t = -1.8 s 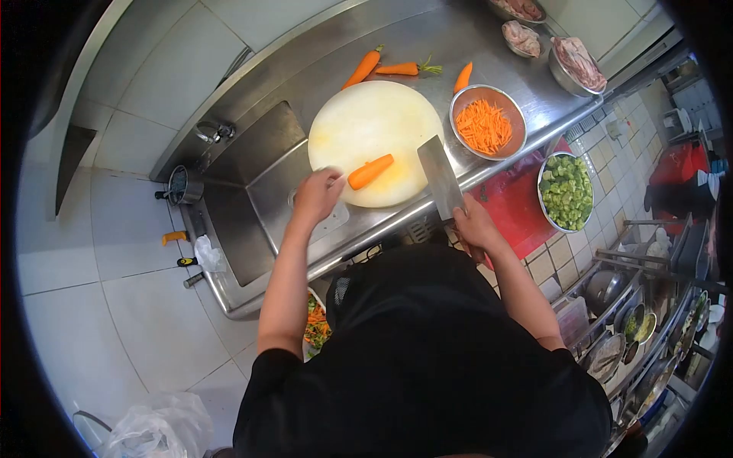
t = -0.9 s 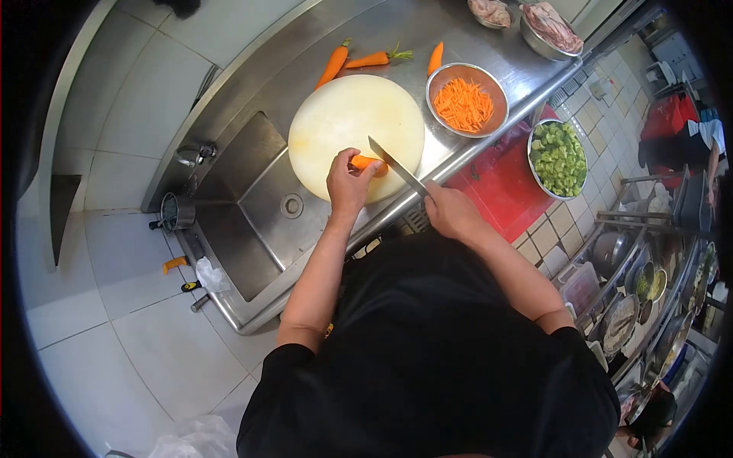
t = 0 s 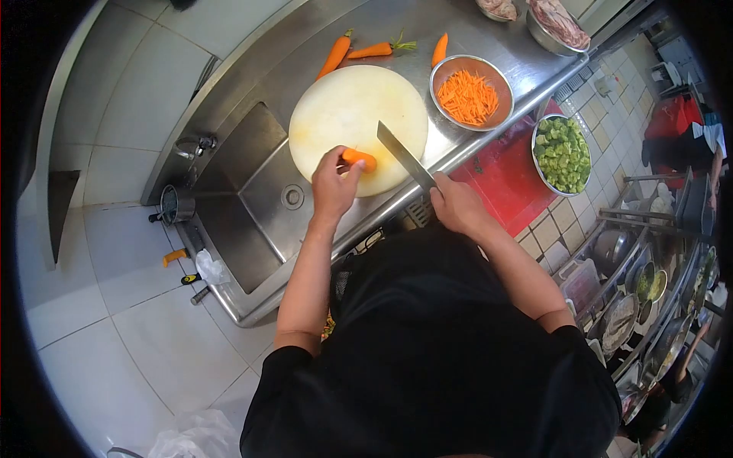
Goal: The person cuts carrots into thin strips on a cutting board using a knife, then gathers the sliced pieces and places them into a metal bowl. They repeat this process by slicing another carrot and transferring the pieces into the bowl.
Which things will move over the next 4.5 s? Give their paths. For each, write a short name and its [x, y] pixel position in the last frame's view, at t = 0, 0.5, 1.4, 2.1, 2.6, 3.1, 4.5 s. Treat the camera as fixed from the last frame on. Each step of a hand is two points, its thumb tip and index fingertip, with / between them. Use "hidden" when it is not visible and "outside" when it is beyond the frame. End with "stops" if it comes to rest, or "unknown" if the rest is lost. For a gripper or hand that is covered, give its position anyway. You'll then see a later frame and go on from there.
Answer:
steel cleaver: [407, 158] [394, 160] [370, 158] [367, 151] [361, 146] [361, 147] [429, 169]
trimmed carrot: [359, 159] [367, 156] [368, 164] [368, 162] [364, 163] [364, 167] [320, 145]
left hand: [361, 161]/[346, 148] [372, 160]/[363, 147] [373, 167]/[366, 157] [373, 165]/[363, 155] [372, 166]/[365, 155] [372, 172]/[364, 161] [384, 164]/[377, 160]
right hand: [438, 191]/[441, 185] [432, 196]/[433, 189] [426, 206]/[424, 196] [419, 198]/[417, 187] [408, 188]/[405, 178] [404, 178]/[398, 169] [450, 199]/[452, 196]

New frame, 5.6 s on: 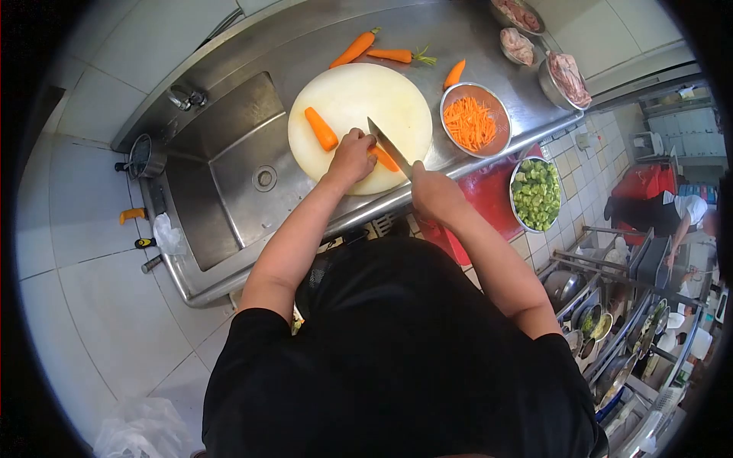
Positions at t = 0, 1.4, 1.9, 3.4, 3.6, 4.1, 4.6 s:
right hand: [425, 184]/[424, 179] [415, 187]/[418, 178] [417, 188]/[418, 182] [411, 177]/[414, 173] [415, 190]/[417, 183] [412, 173]/[414, 165] [412, 189]/[416, 181]

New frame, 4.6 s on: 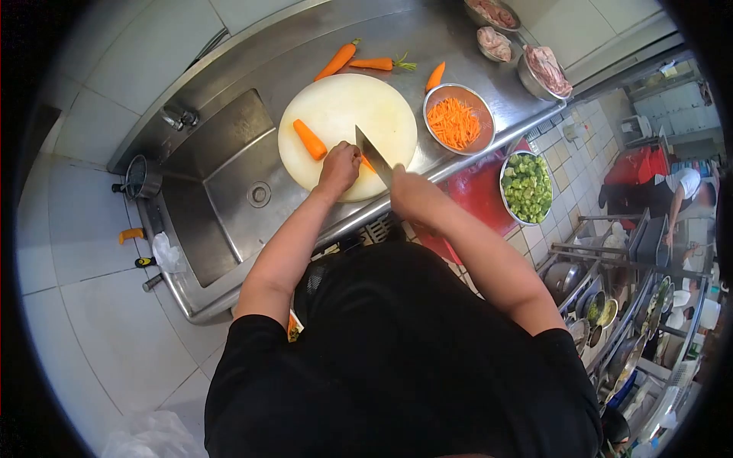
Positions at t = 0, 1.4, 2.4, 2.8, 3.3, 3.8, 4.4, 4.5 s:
steel cleaver: [374, 158] [372, 154] [397, 197] [422, 177] [388, 180] [514, 167] [469, 179] [452, 173]
trimmed carrot: [310, 140] [310, 140] [310, 140] [310, 140] [310, 140] [310, 140] [311, 142] [325, 146]
lengthwise carrot slice: [366, 163] [365, 164] [369, 158] [368, 159] [374, 167] [463, 114] hidden hidden
left hand: [361, 158]/[359, 155] [361, 160]/[361, 156] [360, 152]/[355, 138] [365, 164]/[352, 143] [374, 149]/[365, 130] [461, 112]/[467, 97] [298, 148]/[308, 132] [314, 156]/[318, 138]
right hand: [401, 191]/[404, 183] [402, 182]/[403, 176] [435, 225]/[442, 211] [440, 203]/[440, 208] [399, 197]/[399, 202] [517, 196]/[514, 200] [479, 209]/[478, 209] [464, 204]/[462, 200]

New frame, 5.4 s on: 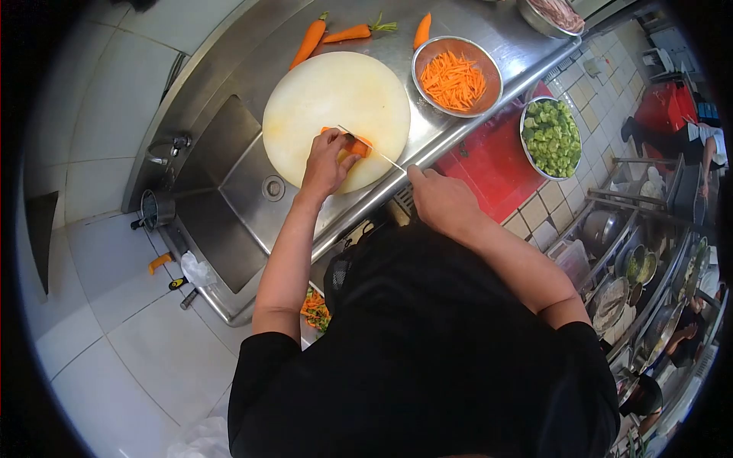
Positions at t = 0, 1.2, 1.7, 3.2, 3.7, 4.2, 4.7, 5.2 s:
right hand: [423, 190]/[422, 178] [422, 188]/[419, 177] [423, 188]/[422, 177] [415, 182]/[415, 171] [417, 192]/[417, 182] [412, 187]/[414, 177] stops

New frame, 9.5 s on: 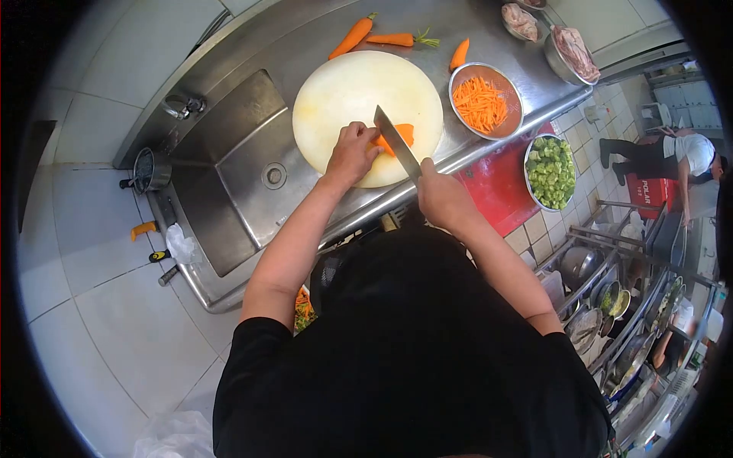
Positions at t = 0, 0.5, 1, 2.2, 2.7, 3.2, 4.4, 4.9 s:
left hand: [381, 150]/[378, 133] [382, 151]/[380, 133] [380, 151]/[377, 134] [379, 150]/[377, 135] [374, 145]/[373, 133] [373, 145]/[373, 134] [369, 139]/[369, 133] [369, 140]/[370, 133]

